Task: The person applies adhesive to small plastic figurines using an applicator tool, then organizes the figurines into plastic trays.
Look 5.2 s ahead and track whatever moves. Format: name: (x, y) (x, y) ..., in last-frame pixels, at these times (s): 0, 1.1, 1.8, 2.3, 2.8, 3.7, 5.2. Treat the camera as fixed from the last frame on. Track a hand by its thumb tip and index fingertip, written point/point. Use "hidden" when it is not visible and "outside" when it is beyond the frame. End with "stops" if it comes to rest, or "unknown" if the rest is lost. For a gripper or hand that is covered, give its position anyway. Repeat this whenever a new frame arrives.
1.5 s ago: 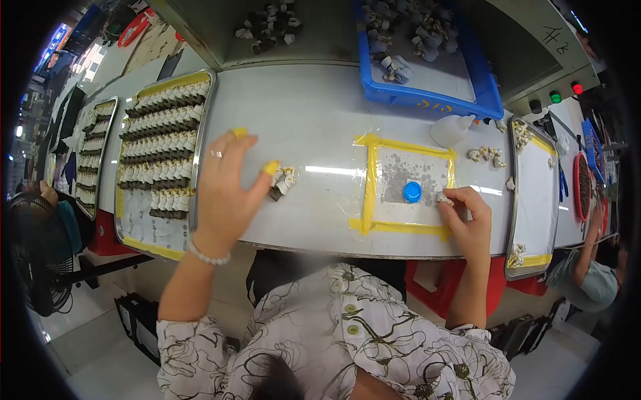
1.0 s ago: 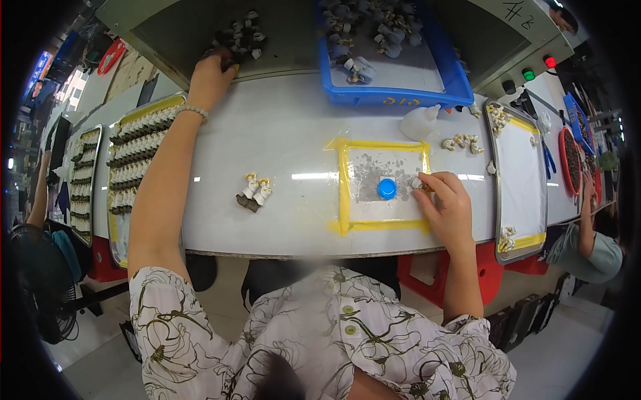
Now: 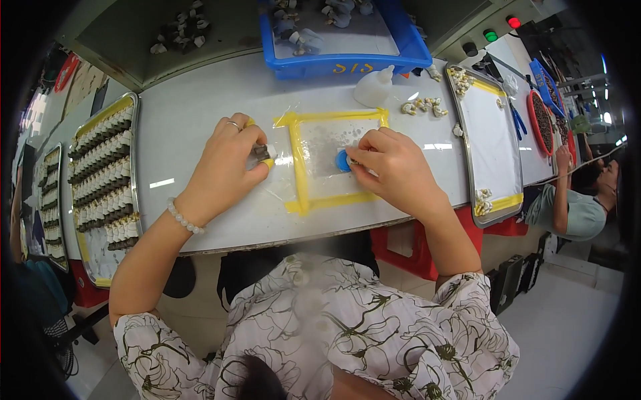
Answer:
white and gold figurine upper half: (353, 160) (339, 183) (330, 195) (322, 180) (321, 182) (230, 187) (230, 185)
dark and white figurine lower half: (262, 152) (315, 192) (315, 199) (301, 183) (304, 185) (221, 201) (220, 200)
white and gold figurine upper half: hidden hidden hidden hidden hidden (404, 120) (351, 153)
left hand: (259, 166)/(258, 143) (302, 199)/(305, 180) (305, 207)/(310, 191) (275, 177)/(302, 177) (280, 182)/(304, 183) (217, 220)/(213, 196) (297, 199)/(299, 177)
right hand: (363, 166)/(355, 152) (345, 189)/(336, 170) (336, 203)/(325, 184) (322, 193)/(315, 166) (320, 198)/(317, 172) (411, 127)/(405, 111) (361, 162)/(358, 154)

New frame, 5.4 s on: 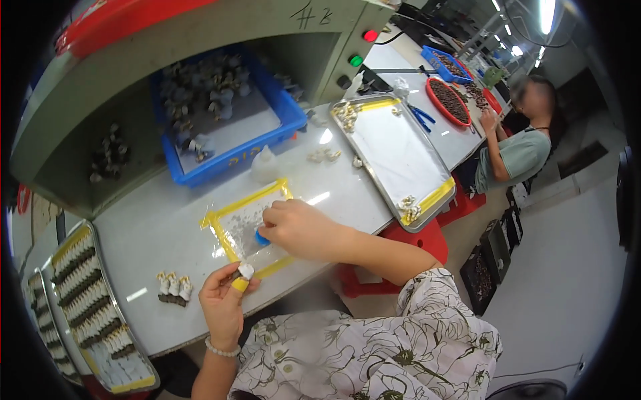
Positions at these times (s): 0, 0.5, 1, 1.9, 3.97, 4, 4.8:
white and gold figurine upper half: (267, 228) (266, 232) (265, 237) (254, 271) (206, 278) (206, 278) (199, 283)
dark and white figurine lower half: (244, 272) (242, 275) (244, 268) (246, 278) (207, 291) (207, 291) (200, 298)
metal tray with white liner and yellow tape: (392, 160) (392, 160) (392, 160) (392, 160) (460, 160) (460, 161) (452, 78)
pile of white and gold figurine parts: (347, 115) (347, 115) (347, 115) (347, 115) (357, 146) (355, 150) (342, 152)
left hand: (242, 279)/(237, 263) (238, 281)/(232, 267) (239, 276)/(237, 260) (241, 283)/(241, 269) (209, 301)/(204, 289) (209, 301)/(204, 289) (199, 306)/(193, 295)
right hand: (275, 239)/(271, 233) (273, 240)/(268, 233) (275, 242)/(263, 227) (261, 277)/(251, 263) (520, 182)/(518, 190) (518, 183)/(516, 193) (483, 103)/(487, 107)

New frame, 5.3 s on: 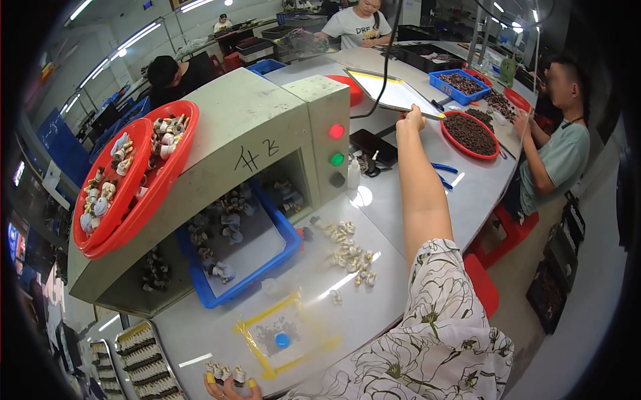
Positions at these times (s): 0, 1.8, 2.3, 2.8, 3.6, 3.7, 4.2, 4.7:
group of assembled figurines: (219, 373) (219, 373) (219, 373) (220, 369) (228, 369) (228, 369) outside outside
left hand: (244, 384)/(216, 371) (251, 377)/(239, 372) (244, 382)/(214, 373) (233, 380)/(218, 368) (248, 375)/(225, 366) (249, 375)/(226, 366) outside outside
right hand: (413, 104)/(418, 108) (520, 279)/(524, 275) (261, 385)/(246, 382) (248, 374)/(240, 372) (252, 371)/(240, 365) (253, 370)/(239, 363) (255, 367)/(239, 360) (250, 373)/(238, 364)

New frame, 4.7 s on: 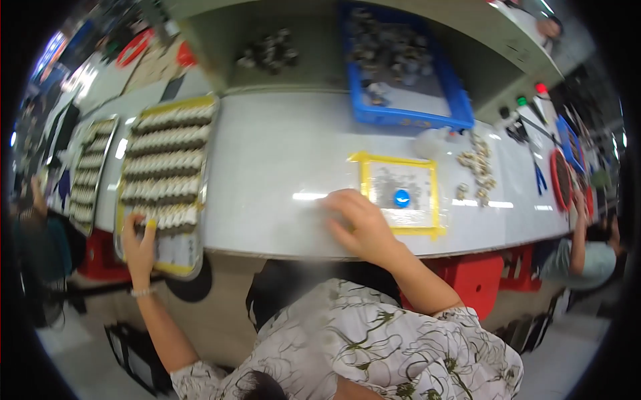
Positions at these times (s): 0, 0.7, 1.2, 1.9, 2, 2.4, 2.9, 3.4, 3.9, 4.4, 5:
pile of white and gold figurine parts: (480, 165) (480, 165) (480, 173) (470, 182) stops
slim translucent squeeze bottle: hidden (507, 122) (507, 122) (507, 122) (507, 122) (507, 125) (522, 133) (462, 215) (439, 208) stops
left hand: (149, 223)/(141, 217) (332, 233)/(327, 211) (330, 236)/(325, 216) (332, 237)/(326, 218) (333, 238)/(327, 219) (341, 238)/(336, 219) (336, 236)/(330, 217) (393, 335)/(433, 315) (391, 389)/outside (391, 385)/outside (395, 384)/outside
right hand: (335, 220)/(329, 202) (504, 176)/(507, 165) (475, 151)/(475, 146) (506, 130)/(513, 126) (503, 121)/(512, 121) (500, 118)/(506, 116) (519, 128)/(518, 128) (456, 224)/(454, 209) (437, 218)/(444, 202) (440, 215)/(445, 196) (438, 213)/(445, 196)

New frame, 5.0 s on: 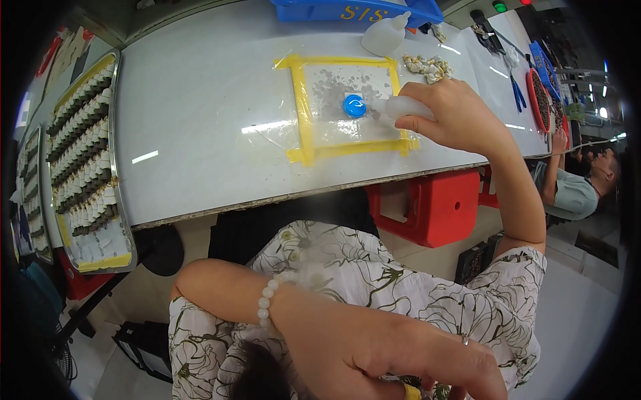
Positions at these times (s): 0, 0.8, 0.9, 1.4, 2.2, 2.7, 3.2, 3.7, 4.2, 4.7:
slim translucent squeeze bottle: (404, 109) (483, 50) stops
wide translucent squeeze bottle: (385, 35) (385, 35) (385, 35) (385, 35) (414, 107) (407, 121) (402, 117) (409, 109) (472, 45) (467, 40)
left hand: outside (431, 389)/outside (439, 398)/outside (371, 382)/(399, 397) outside outside outside outside outside outside
right hand: (405, 122)/(409, 101) (485, 47)/(485, 45) (480, 43)/(482, 43) (421, 55)/(428, 34) (407, 117)/(405, 95) (402, 135)/(406, 108) (402, 133)/(405, 107) (398, 125)/(400, 96) (468, 45)/(469, 40) (466, 62)/(472, 57)

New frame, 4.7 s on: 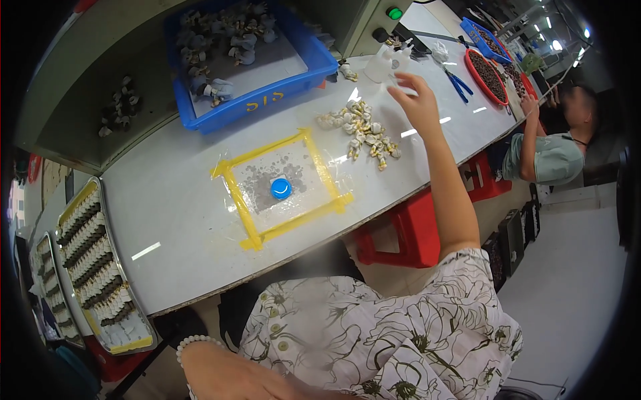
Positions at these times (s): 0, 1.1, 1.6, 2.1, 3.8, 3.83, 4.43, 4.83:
white and gold figurine upper half: hidden (319, 183) (325, 178) (296, 186) (289, 182) (290, 186) (293, 183) (278, 206)
dark and white figurine lower half: hidden (114, 136) (223, 237) (248, 223) (253, 220) (254, 225) (256, 223) (259, 222)
left hand: outside (123, 142)/(123, 135) (213, 239)/(218, 222) (234, 230)/(241, 209) (248, 234)/(247, 215) stops
right hand: (387, 88)/(393, 79) (327, 193)/(320, 179) (334, 188)/(324, 174) (306, 190)/(294, 179) (298, 185)/(285, 174) (299, 187)/(285, 175) (302, 186)/(287, 173) (287, 211)/(268, 196)

